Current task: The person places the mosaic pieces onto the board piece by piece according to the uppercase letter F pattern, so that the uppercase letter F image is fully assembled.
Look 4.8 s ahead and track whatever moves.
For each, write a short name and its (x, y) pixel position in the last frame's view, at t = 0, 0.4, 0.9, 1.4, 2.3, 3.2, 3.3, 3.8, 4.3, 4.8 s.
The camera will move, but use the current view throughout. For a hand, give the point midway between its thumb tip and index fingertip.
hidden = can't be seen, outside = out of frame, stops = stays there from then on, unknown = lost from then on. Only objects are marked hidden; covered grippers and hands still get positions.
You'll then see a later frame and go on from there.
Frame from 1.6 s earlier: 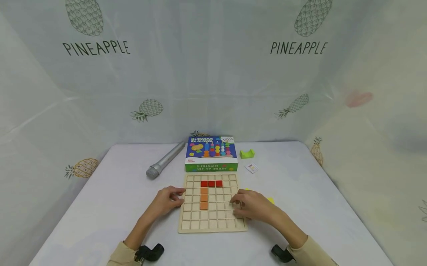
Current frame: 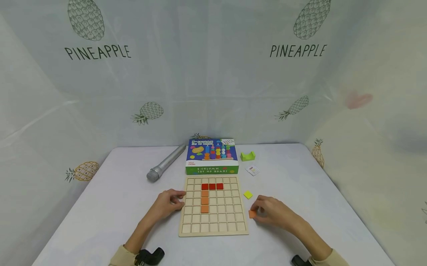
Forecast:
orange square tile: (253, 214) (249, 210) (229, 212) (211, 214) (204, 217) stops
right hand: (255, 218) (252, 215) (231, 216) (211, 217) (205, 220) (210, 217) (215, 214) (239, 200) (250, 198) (250, 198)

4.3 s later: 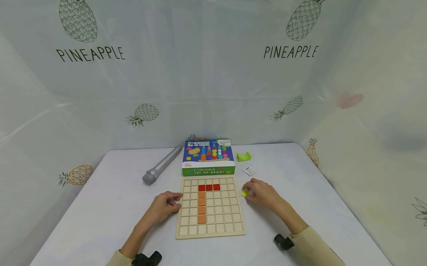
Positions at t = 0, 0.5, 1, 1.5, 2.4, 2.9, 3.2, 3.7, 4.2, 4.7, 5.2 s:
yellow square tile: (245, 194) (245, 193) (243, 192) (234, 193) (215, 198) (210, 200) stops
right hand: (246, 197) (246, 198) (245, 197) (236, 197) (215, 202) (210, 204) (210, 204) (210, 205) (219, 203) (250, 203) (268, 206)

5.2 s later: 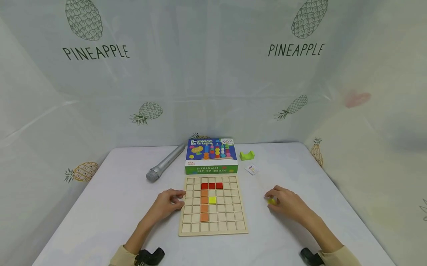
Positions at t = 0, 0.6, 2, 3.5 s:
yellow square tile: (272, 201) (273, 199) (254, 198) (220, 199)
right hand: (271, 205) (277, 204) (257, 203) (220, 204)

